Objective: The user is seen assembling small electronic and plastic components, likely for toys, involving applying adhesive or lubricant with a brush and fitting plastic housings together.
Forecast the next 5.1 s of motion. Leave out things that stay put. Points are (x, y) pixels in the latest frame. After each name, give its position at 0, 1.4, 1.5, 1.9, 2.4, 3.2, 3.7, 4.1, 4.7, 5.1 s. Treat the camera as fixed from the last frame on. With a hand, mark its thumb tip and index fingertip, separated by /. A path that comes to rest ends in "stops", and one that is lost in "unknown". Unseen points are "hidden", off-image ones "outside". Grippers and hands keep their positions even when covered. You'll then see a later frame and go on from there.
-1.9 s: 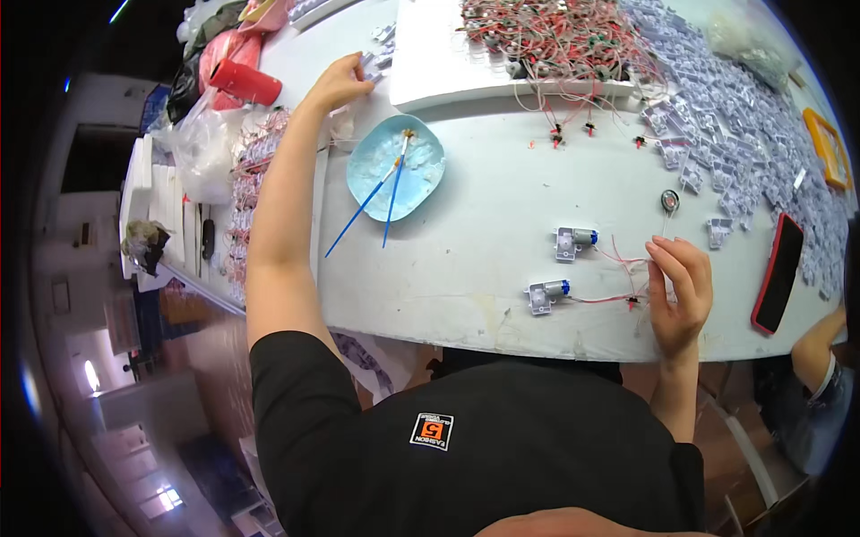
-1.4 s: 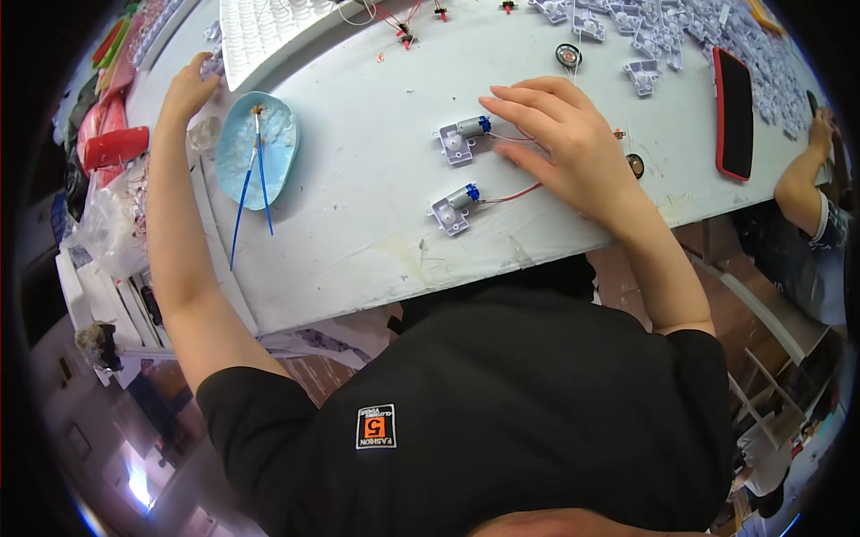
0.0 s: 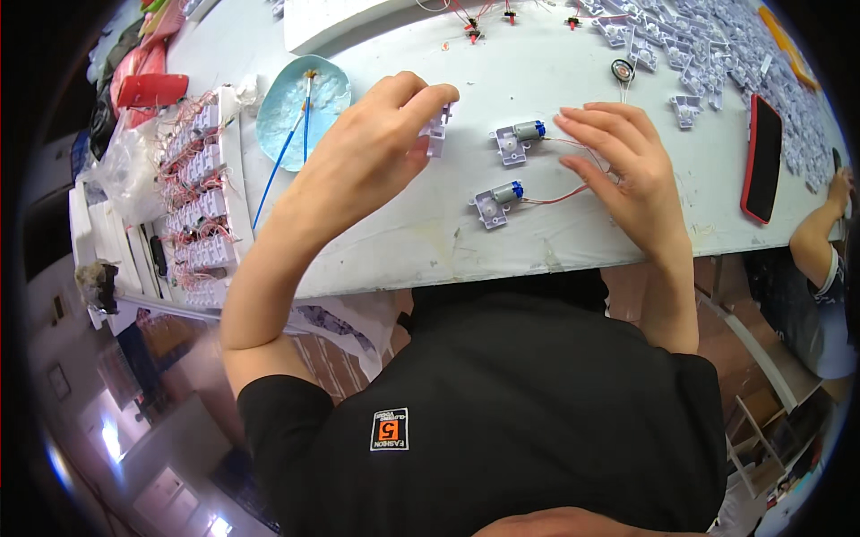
white plastic gearbox cover: (438, 126) (517, 138) (515, 137) (471, 127) (464, 138) (471, 143) (492, 135) (501, 141) (503, 144) (478, 134)
white plastic gearbox cover: (433, 140) hidden hidden (416, 104) stops
gearbox base with blue-capped motor: (517, 141) (517, 141) (517, 141) (517, 141) (517, 141) (517, 141) (517, 141) (517, 148) (521, 149) (491, 145)
left hand: (413, 146)/(454, 102) (499, 168)/(501, 120) (493, 162)/(504, 119) (459, 162)/(464, 128) (452, 174)/(454, 138) (458, 169)/(467, 138) (474, 164)/(486, 135) (475, 166)/(495, 143) (471, 173)/(500, 149) (458, 161)/(463, 135)
right hand: (571, 156)/(564, 120) (540, 142)/(530, 111) (538, 135)/(523, 105) (547, 97)/(540, 67) (610, 69)/(585, 50) (645, 81)/(609, 60) (585, 86)/(566, 73) (536, 143)/(538, 138) (539, 134)/(527, 121) (500, 111)/(496, 86)

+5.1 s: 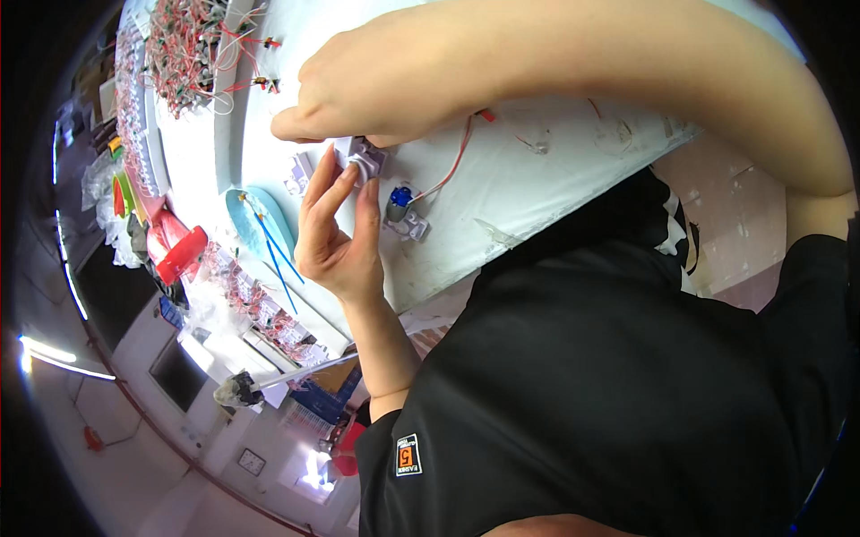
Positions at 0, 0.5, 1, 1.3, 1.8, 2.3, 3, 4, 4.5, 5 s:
white plastic gearbox cover: (355, 157) (339, 168) (359, 156) (365, 154) (376, 145) (354, 138) (371, 124) (351, 133) (342, 137) (356, 130)
white plastic gearbox cover: (301, 172) (301, 172) (301, 172) (301, 172) (301, 172) (296, 190) (347, 205) (325, 243) hidden hidden
left hand: (372, 183)/(349, 166) (339, 192)/(330, 177) (369, 183)/(355, 167) (373, 182)/(368, 166) (375, 204)/(379, 164) (307, 200)/(277, 176) (338, 211)/(332, 195) (370, 177)/(358, 149) (349, 194)/(346, 155) (365, 177)/(349, 156)
right hand: (346, 125)/(316, 116) (347, 125)/(319, 117) (380, 125)/(357, 125) (379, 125)/(371, 127) (405, 121)/(373, 133) (360, 112)/(353, 127) (390, 103)/(382, 115) (372, 75)/(345, 111) (344, 119)/(346, 115) (361, 112)/(349, 122)

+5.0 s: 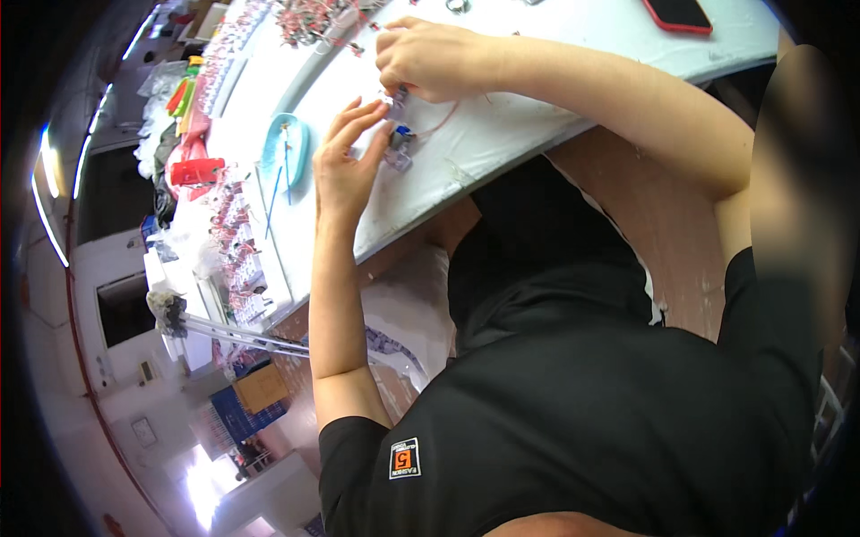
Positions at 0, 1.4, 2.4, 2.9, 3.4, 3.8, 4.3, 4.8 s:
white plastic gearbox cover: (394, 103) (387, 102) (387, 102) (387, 102) (401, 92) (402, 91) (403, 80) (409, 27)
white plastic gearbox cover: hidden (376, 159) (357, 179) stops
left hand: (385, 126)/(384, 107) (382, 181)/(364, 158) (338, 213)/(324, 202) (370, 167)/(347, 144) (402, 109)/(376, 68) (403, 109)/(375, 69) (404, 98)/(372, 64) (393, 105)/(352, 72)
right hand: (405, 85)/(394, 89) (426, 147)/(426, 135) (462, 90)/(427, 88) (407, 79)/(371, 74) (412, 85)/(394, 75) (413, 86)/(391, 76) (414, 77)/(391, 63) (401, 22)/(398, 24)

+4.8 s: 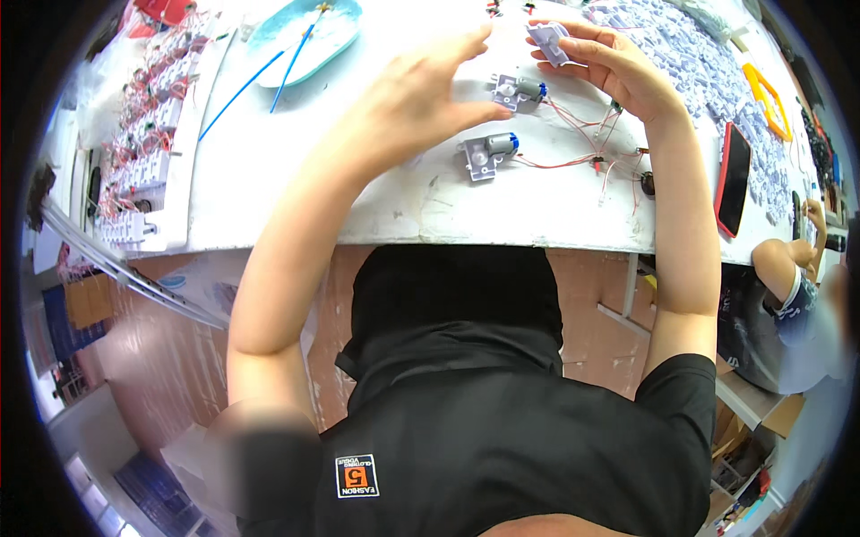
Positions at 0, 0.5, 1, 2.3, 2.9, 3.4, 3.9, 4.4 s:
white plastic gearbox cover: (551, 43) (577, 24) (565, 36) (573, 49) hidden hidden hidden hidden
blue-handled brush: (241, 94) (241, 94) (271, 59) (256, 29) (487, 38) (527, 38) (551, 60) (562, 61)
left hand: (494, 102)/(490, 33) (218, 166)/(218, 150) (277, 83)/(260, 61) outside/(246, 17) outside/(471, 17) (518, 15)/(522, 4) (561, 31)/(555, 19) (572, 31)/(551, 25)
right hand: (563, 40)/(537, 28) (568, 27)/(575, 1) (561, 49)/(563, 16) (572, 60)/(573, 33) (538, 94)/(542, 86) (559, 93)/(556, 77) (536, 95)/(536, 87) (541, 96)/(540, 87)

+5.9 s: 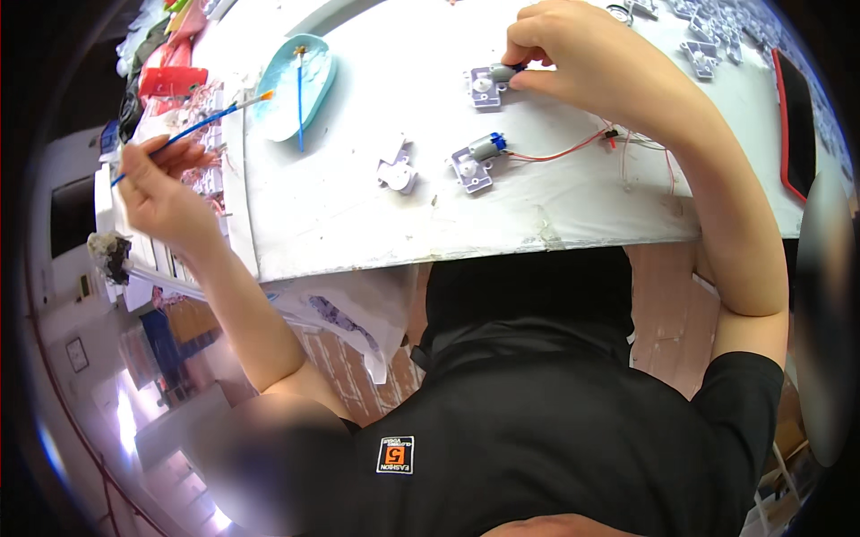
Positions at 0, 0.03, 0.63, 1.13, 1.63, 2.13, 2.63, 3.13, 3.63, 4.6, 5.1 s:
blue-handled brush: (199, 128) (182, 146) (192, 132) (382, 226) (401, 232) (427, 239) (445, 262) (422, 260) (410, 257) (254, 158) (254, 158)
gearbox base with blue-capped motor: (492, 83) (478, 84) (482, 86) (471, 92) stops
left hand: (119, 166)/(156, 147) (121, 167)/(154, 154) (141, 148)/(174, 130) (313, 278)/(351, 207) (387, 281)/(378, 236) (448, 309)/(425, 235) (476, 348)/(448, 305) (452, 361)/(422, 294) (449, 323)/(420, 279) (340, 216)/(328, 209) (414, 198)/(389, 167)
right hand: (512, 77)/(515, 64) (511, 76)/(513, 64) (509, 75)/(512, 57) (499, 152)/(503, 136) (497, 147)/(507, 134) (500, 149)/(509, 138) (498, 151)/(509, 138) (499, 150)/(509, 136) (501, 151)/(507, 138) (503, 120)/(498, 97) (493, 103)/(495, 86)

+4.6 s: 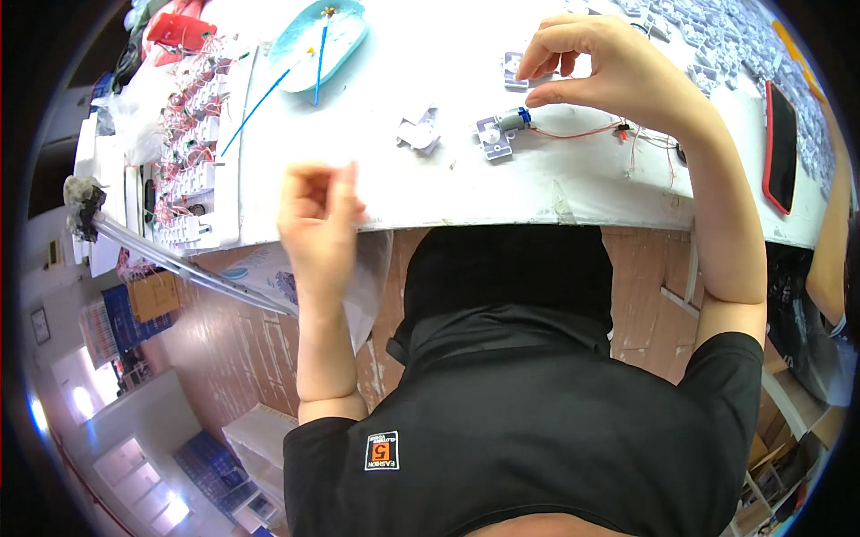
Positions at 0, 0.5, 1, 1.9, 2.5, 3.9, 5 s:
white plastic gearbox cover: hidden hidden hidden hidden hidden (520, 52) (476, 55)
white plastic gearbox cover: (419, 132) (437, 129) (444, 126) (435, 129) (483, 132) (499, 125) (499, 125)
gearbox base with blue-capped motor: (516, 71) (516, 71) (516, 71) (516, 71) (516, 71) (526, 72) (483, 64)
left hand: (350, 170)/(336, 163) (432, 160)/(416, 124) (432, 161)/(423, 128) (413, 173)/(419, 148) (459, 161)/(476, 141) (492, 90)/(520, 56) (452, 86)/(462, 46)
right hand: (534, 99)/(530, 78) (528, 81)/(530, 69) (543, 102)/(543, 82) (414, 61)/(410, 49) (519, 119)/(512, 112) (549, 46)/(549, 29) (562, 3)/(553, 1)

